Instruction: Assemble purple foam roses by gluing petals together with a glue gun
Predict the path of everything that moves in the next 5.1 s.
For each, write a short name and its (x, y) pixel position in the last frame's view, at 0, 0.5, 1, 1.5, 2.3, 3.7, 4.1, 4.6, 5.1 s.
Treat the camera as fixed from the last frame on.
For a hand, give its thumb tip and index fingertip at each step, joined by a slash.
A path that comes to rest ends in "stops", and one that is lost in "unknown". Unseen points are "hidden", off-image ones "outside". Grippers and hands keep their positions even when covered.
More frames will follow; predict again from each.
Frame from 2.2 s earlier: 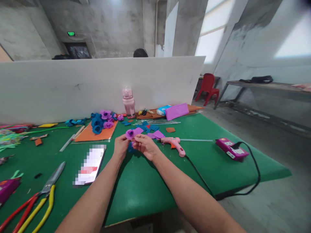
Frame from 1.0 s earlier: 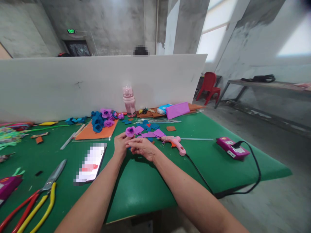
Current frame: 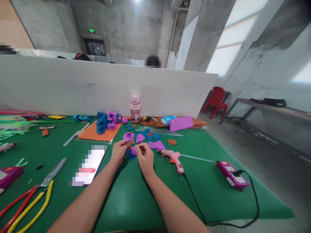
purple foam rose: (128, 137) (132, 137) (132, 137) (131, 136) (131, 135) (120, 140) (126, 139) (128, 140) (129, 140)
right hand: (136, 146)/(137, 148) (143, 150)/(138, 152) (136, 148)/(132, 147) (141, 144)/(139, 147) (140, 144)/(137, 145) (136, 152)/(133, 156) (168, 136)/(168, 140) (162, 148)/(165, 147) (157, 139)/(158, 139)

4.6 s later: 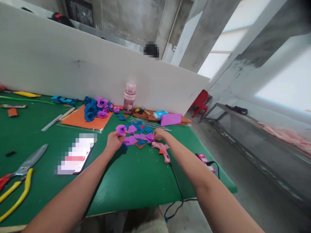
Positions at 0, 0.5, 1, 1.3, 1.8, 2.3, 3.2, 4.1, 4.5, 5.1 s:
purple foam rose: (121, 130) (122, 130) (122, 130) (122, 131) (123, 130) (121, 130) (131, 138) (134, 144) (130, 136) (135, 139)
purple foam petal: (150, 137) (150, 137) (145, 135) (144, 135) (145, 133) (133, 148) (142, 150) (141, 153) (141, 152) (140, 162)
left hand: (126, 135)/(127, 134) (126, 135)/(128, 134) (126, 135)/(127, 136) (125, 135)/(128, 135) (127, 135)/(127, 137) (133, 135)/(134, 141) (139, 151)/(138, 150) (138, 147)/(138, 147) (138, 145)/(136, 146) (139, 155)/(138, 155)
right hand: (153, 140)/(155, 139) (149, 132)/(150, 131) (148, 135)/(147, 134) (148, 135)/(147, 134) (150, 131)/(149, 133) (136, 148)/(137, 147) (140, 147)/(141, 148) (140, 150)/(141, 151) (141, 150)/(141, 151) (165, 153)/(164, 156)

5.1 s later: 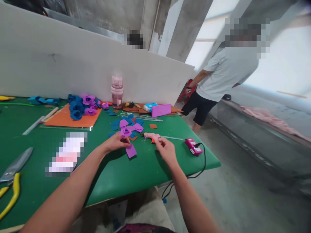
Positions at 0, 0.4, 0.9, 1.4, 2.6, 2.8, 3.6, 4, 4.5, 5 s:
purple foam rose: (126, 132) (124, 133) (122, 135) stops
pink glue gun: (154, 138) (154, 138) (161, 143) (155, 144) (150, 149) (150, 150) (146, 152) stops
right hand: (155, 141)/(155, 145) (157, 144)/(158, 145) (163, 143)/(158, 148) (156, 148)/(150, 151) (148, 156)/(146, 156) (147, 156)/(146, 160) (145, 160)/(145, 164) stops

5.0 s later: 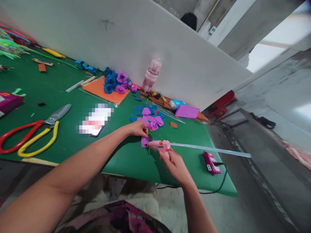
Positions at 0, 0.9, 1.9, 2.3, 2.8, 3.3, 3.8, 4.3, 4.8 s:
purple foam rose: (143, 122) (143, 121) (143, 121) (143, 122) (143, 121) (143, 121) (143, 121) (143, 121) (147, 113)
purple foam petal: (145, 142) (145, 141) (145, 141) (145, 142) (145, 142) (145, 141) (145, 141) (145, 142) (147, 134)
pink glue gun: (161, 146) (165, 146) (163, 146) (166, 146) (161, 146) (164, 146) (164, 146) (166, 147) (178, 138)
left hand: (147, 137)/(146, 138) (147, 137)/(146, 138) (147, 137)/(146, 138) (147, 137)/(146, 138) (147, 138)/(145, 138) (147, 138)/(146, 138) (147, 137)/(146, 138) (147, 137)/(146, 138) (149, 130)/(147, 130)
right hand: (161, 153)/(159, 156) (165, 153)/(163, 157) (163, 152)/(160, 154) (166, 152)/(163, 156) (161, 153)/(158, 154) (164, 152)/(162, 156) (164, 152)/(161, 157) (166, 152)/(164, 157) (177, 140)/(176, 145)

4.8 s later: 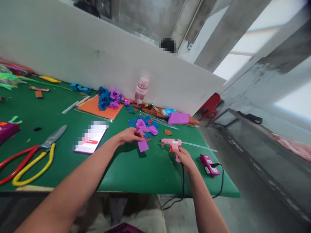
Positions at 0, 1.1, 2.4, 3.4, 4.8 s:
purple foam rose: (140, 125) (145, 122) (147, 122) (148, 122) (147, 126)
purple foam petal: (143, 145) (145, 130) (153, 125) (153, 125) (153, 122)
left hand: (144, 141)/(143, 141) (136, 122)/(136, 124) (147, 131)/(145, 131) stops
right hand: (172, 147)/(172, 152) (152, 126)/(151, 129) (155, 124)/(153, 125) (155, 124)/(153, 127) (155, 124)/(152, 129)

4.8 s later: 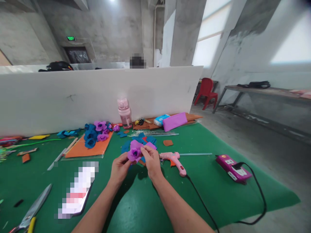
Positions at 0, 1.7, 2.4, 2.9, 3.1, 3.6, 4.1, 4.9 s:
purple foam rose: (135, 153) (134, 148) stops
purple foam petal: (138, 146) (141, 148) (141, 149) (139, 150) (136, 149) stops
left hand: (136, 158)/(136, 161) (137, 158)/(136, 157) (138, 159)/(137, 158) (137, 158)/(136, 157) (136, 156)/(135, 156) (133, 154)/(133, 153) (131, 154)/(130, 155) (131, 154)/(131, 153)
right hand: (141, 147)/(140, 154) (145, 147)/(144, 155) (143, 148)/(142, 155) (141, 149)/(140, 151) (135, 154)/(134, 152) (135, 153)/(135, 149) (132, 156)/(133, 151) (133, 154)/(138, 151)

